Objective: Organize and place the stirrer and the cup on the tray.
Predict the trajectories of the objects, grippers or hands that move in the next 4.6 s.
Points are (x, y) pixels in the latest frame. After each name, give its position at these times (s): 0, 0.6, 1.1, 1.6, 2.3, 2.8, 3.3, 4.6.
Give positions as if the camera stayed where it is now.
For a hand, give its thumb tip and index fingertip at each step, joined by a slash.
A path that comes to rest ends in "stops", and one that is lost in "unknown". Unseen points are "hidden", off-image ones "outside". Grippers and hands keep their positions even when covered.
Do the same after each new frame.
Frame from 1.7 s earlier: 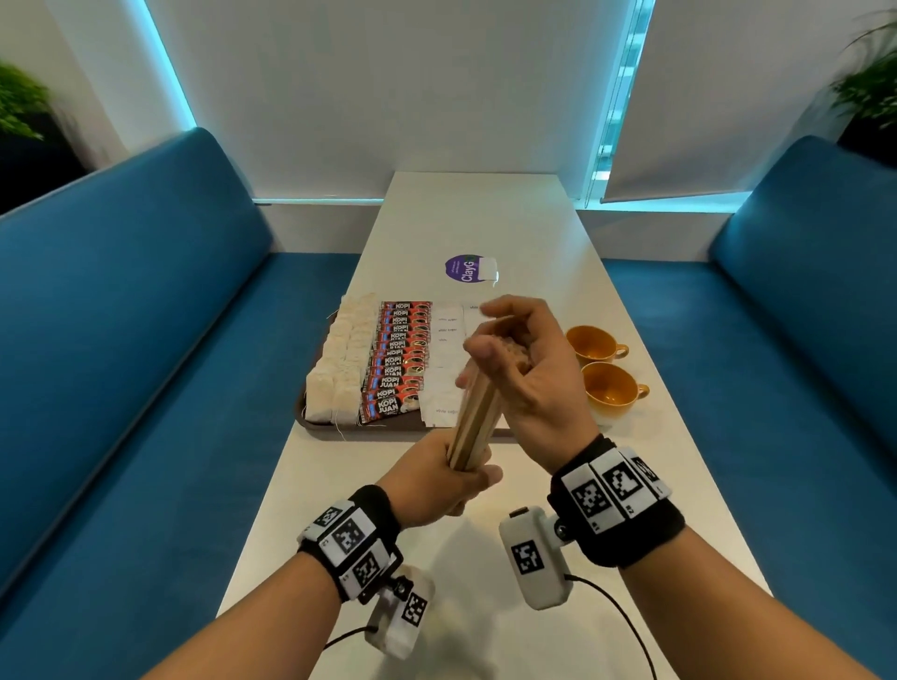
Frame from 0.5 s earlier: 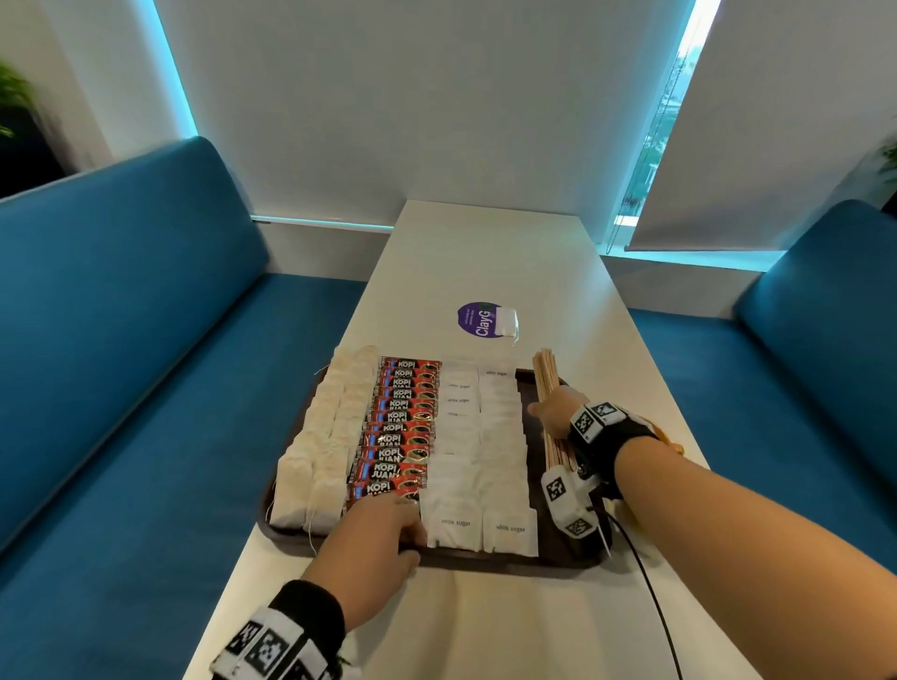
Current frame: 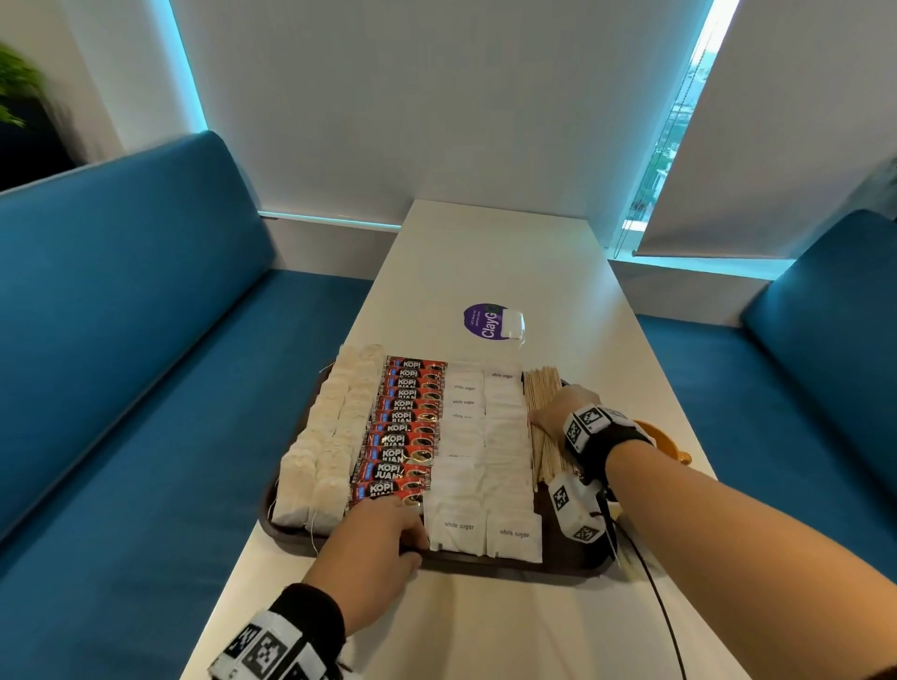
bundle of wooden stirrers: (547, 425) (553, 430) (550, 433) (563, 442) stops
left hand: (426, 548)/(436, 540) (426, 550)/(436, 541) (427, 548)/(435, 541) (421, 549)/(434, 541) (400, 542)/(434, 537) (400, 544)/(432, 540) (402, 543)/(433, 539) (396, 540)/(418, 540)
right hand: (533, 412)/(553, 417) (529, 422)/(559, 416) (550, 387)/(550, 368) (546, 374)/(558, 349) (596, 566)/(588, 533) (578, 564)/(573, 537) (568, 538)/(559, 529) (637, 534)/(631, 521)

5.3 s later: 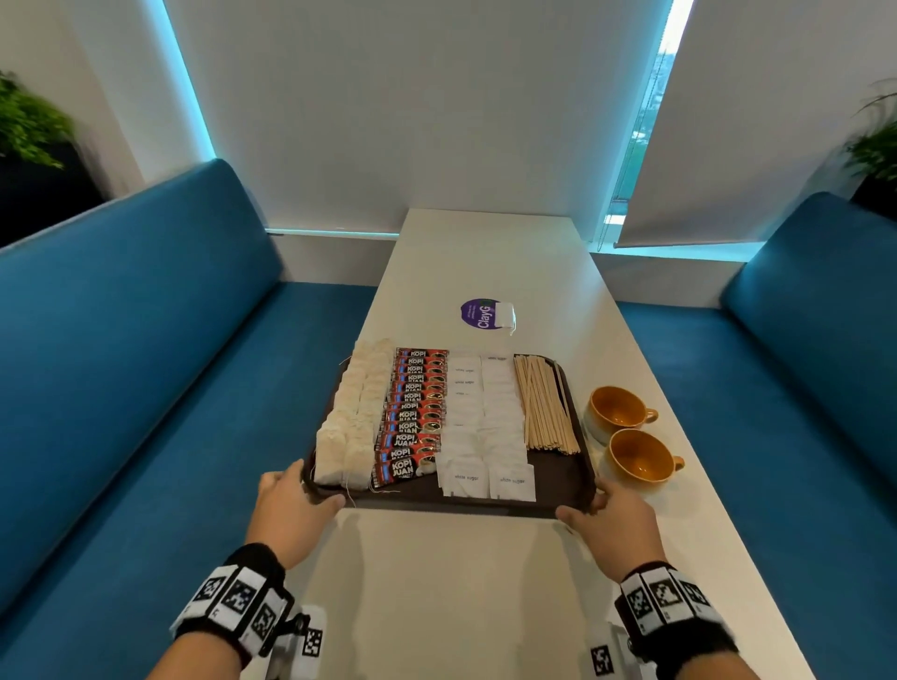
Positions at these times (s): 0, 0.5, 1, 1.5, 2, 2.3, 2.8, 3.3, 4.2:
brown tray of sachets: (448, 423) (449, 399) (446, 362) (446, 351) stops
orange cup: (617, 414) (617, 414) (617, 414) (617, 414) (617, 414) (617, 414) (608, 389) (585, 338) (573, 313)
left hand: (337, 499)/(318, 478) (348, 462)/(330, 443) (359, 413)/(340, 400) (361, 403)/(336, 386) (541, 409)/(547, 410) (615, 492)/(638, 481) (597, 476)/(617, 453) (578, 458)/(603, 418) (455, 402)/(460, 389)
right hand: (557, 511)/(595, 478) (548, 473)/(583, 446) (530, 427)/(566, 407) (531, 412)/(560, 394) (645, 391)/(636, 387) (635, 417)/(628, 400) (618, 400)/(623, 382) (593, 339)/(601, 327) (587, 342)/(591, 336)

